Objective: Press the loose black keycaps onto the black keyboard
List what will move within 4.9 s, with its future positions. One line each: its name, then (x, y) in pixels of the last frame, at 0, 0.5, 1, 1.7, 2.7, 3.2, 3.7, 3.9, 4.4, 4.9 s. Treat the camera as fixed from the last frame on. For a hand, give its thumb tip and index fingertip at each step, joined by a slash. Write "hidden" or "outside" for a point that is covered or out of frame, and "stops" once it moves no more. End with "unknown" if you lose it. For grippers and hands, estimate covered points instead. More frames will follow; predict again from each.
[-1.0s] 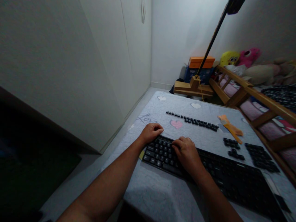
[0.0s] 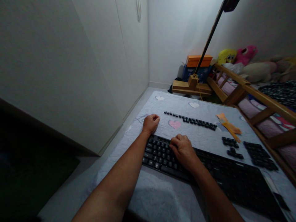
black keycap: (185, 120) (185, 120) (185, 120) (185, 120) (185, 120) (184, 120) (182, 123) (179, 135) (177, 148) (176, 148)
right hand: (171, 146)/(171, 147) (171, 145)/(171, 148) (171, 145)/(171, 148) (176, 144)/(173, 145) (186, 121)/(185, 119) (186, 121)/(185, 119) (182, 124)/(182, 123) (181, 138)/(179, 136) (178, 151)/(176, 150) (177, 150)/(175, 149)

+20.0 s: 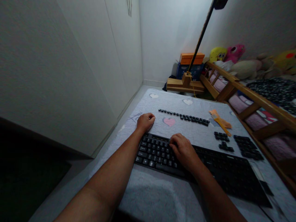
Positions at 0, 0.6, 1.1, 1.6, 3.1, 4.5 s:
right hand: (172, 144)/(170, 146) (171, 143)/(170, 146) (170, 144)/(170, 146) (171, 144)/(170, 146) (186, 128)/(184, 127) (182, 119)/(182, 118)

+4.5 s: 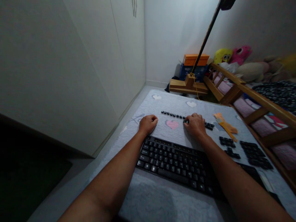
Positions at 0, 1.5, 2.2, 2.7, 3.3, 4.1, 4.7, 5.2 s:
black keycap: (185, 121) (180, 153) stops
right hand: (186, 122)/(186, 121) (179, 154)/(178, 152) (181, 156)/(176, 152) (181, 154)/(177, 153) (180, 155)/(176, 153) (181, 154)/(178, 151) (180, 153)/(177, 153) (180, 152)/(177, 153)

